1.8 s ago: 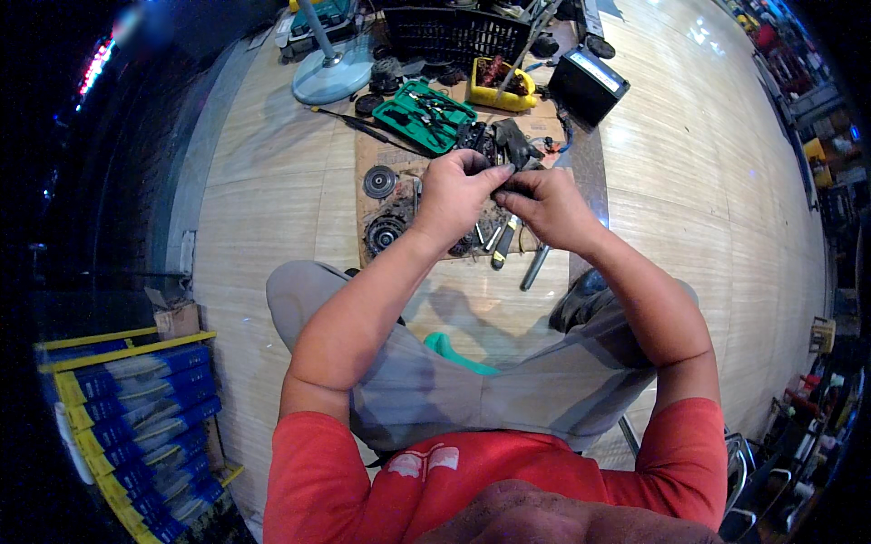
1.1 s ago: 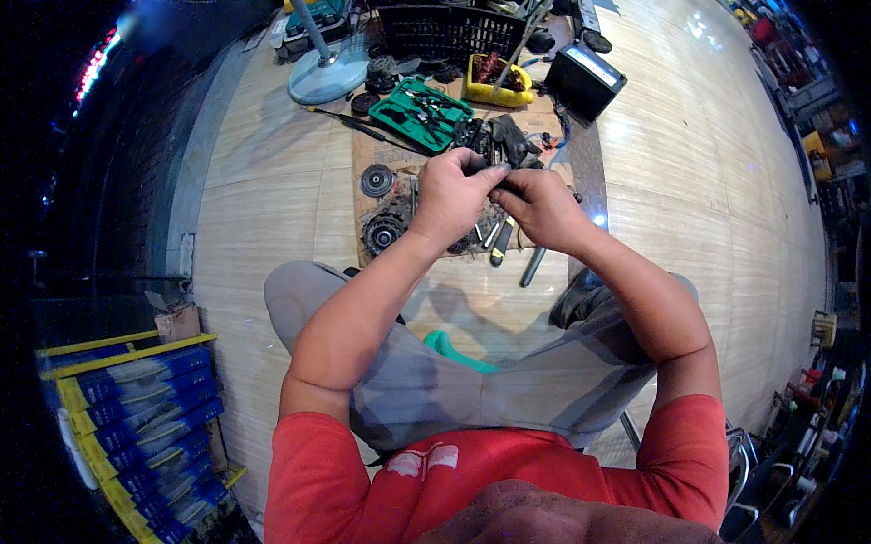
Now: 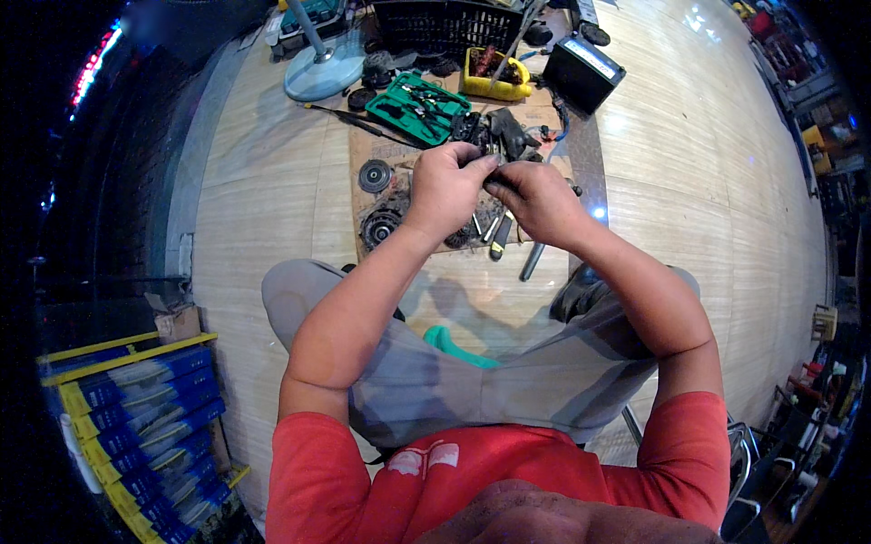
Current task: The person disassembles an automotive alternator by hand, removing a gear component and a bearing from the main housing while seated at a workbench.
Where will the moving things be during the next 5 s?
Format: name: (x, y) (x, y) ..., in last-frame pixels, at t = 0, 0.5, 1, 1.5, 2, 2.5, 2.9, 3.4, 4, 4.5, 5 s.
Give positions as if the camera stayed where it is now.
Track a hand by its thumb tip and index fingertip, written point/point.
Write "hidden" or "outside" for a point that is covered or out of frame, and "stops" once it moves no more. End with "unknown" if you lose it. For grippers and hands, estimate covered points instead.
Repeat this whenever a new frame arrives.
small black alternator brush holder: (493, 174) (493, 173) (489, 171) (490, 169) (493, 164) (489, 146) (491, 146) (493, 149) (495, 152) (498, 154) (503, 155)
left hand: (493, 160)/(484, 163) (492, 158)/(484, 164) (480, 146)/(468, 160) (488, 147)/(471, 162) (478, 146)/(466, 157) (471, 135)/(465, 131) (477, 151)/(467, 139) (485, 162)/(481, 157) (486, 171)/(483, 165) (493, 171)/(486, 170) (501, 177)/(497, 172)
right hand: (492, 190)/(503, 190) (493, 188)/(503, 187) (489, 189)/(505, 185) (490, 190)/(504, 186) (501, 174)/(514, 171) (502, 159)/(496, 154) (507, 158)/(506, 158) (507, 160)/(504, 151) (512, 156)/(509, 149) (513, 151)/(508, 145) (513, 150)/(509, 141)

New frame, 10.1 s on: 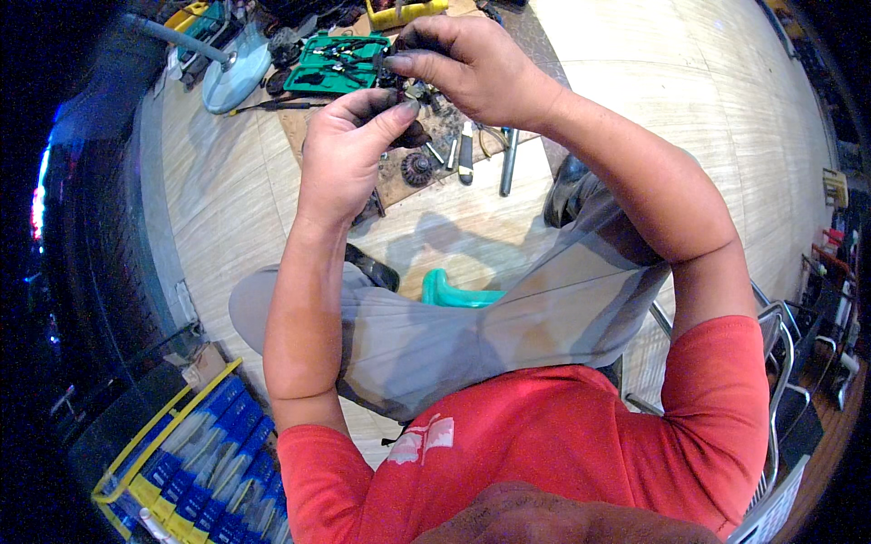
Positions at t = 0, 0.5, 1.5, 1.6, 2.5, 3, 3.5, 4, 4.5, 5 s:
small black alternator brush holder: (399, 78) (390, 81) (401, 84) (400, 84) (411, 98) (394, 102) (463, 78) (481, 95) (438, 115) hidden
left hand: (405, 105)/(412, 98) (395, 105)/(408, 96) (399, 105)/(402, 103) (398, 105)/(399, 103) (401, 126)/(399, 120) (371, 152)/(370, 138) (232, 148)/(223, 131) (270, 157)/(256, 130) (254, 174)/(241, 147) (261, 222)/(247, 167)
right hand: (395, 65)/(391, 55) (390, 67)/(411, 59) (398, 69)/(409, 76) (400, 70)/(411, 78) (415, 89)/(439, 89) (392, 99)/(409, 100) (451, 59)/(452, 71) (483, 103)/(485, 103) (429, 110)/(428, 111) (398, 22)/(403, 21)

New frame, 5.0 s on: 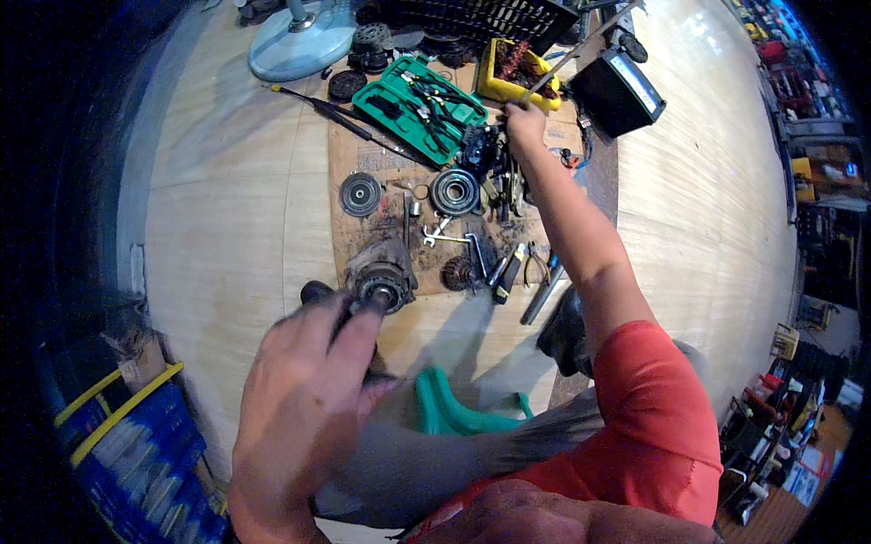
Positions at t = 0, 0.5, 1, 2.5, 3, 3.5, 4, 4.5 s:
left hand: (369, 392)/(366, 311) (361, 390)/(362, 299) (407, 348)/(408, 286) (377, 342)/(347, 284) (349, 357)/(315, 294) (277, 321)/(259, 265) (319, 338)/(287, 276) (389, 369)/(356, 310)
right hand: (507, 104)/(509, 104) (494, 102)/(501, 101) (504, 254)/(505, 252) (336, 325)/(335, 330) (446, 313)/(405, 317) (401, 347)/(397, 348) (379, 340)/(374, 342) (513, 273)/(463, 282)

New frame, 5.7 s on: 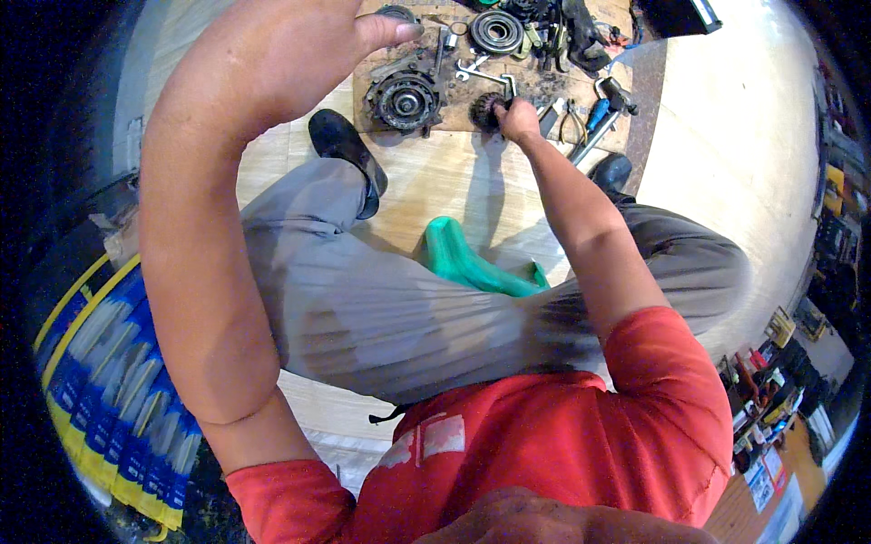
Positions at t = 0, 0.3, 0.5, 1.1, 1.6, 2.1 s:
dark round alternator rotor with gear-like fins: (487, 113) (517, 103) (578, 104) (637, 132) (640, 112) (584, 108)
left hand: (428, 29)/outside (412, 29)/outside (370, 31)/outside (462, 61)/(492, 71) (564, 55)/(618, 72) (527, 53)/(592, 72)
right hand: (495, 107)/(513, 111) (520, 106)/(533, 96) (578, 107)/(592, 90) (630, 127)/(649, 109) (643, 139)/(659, 101) (651, 151)/(661, 126)

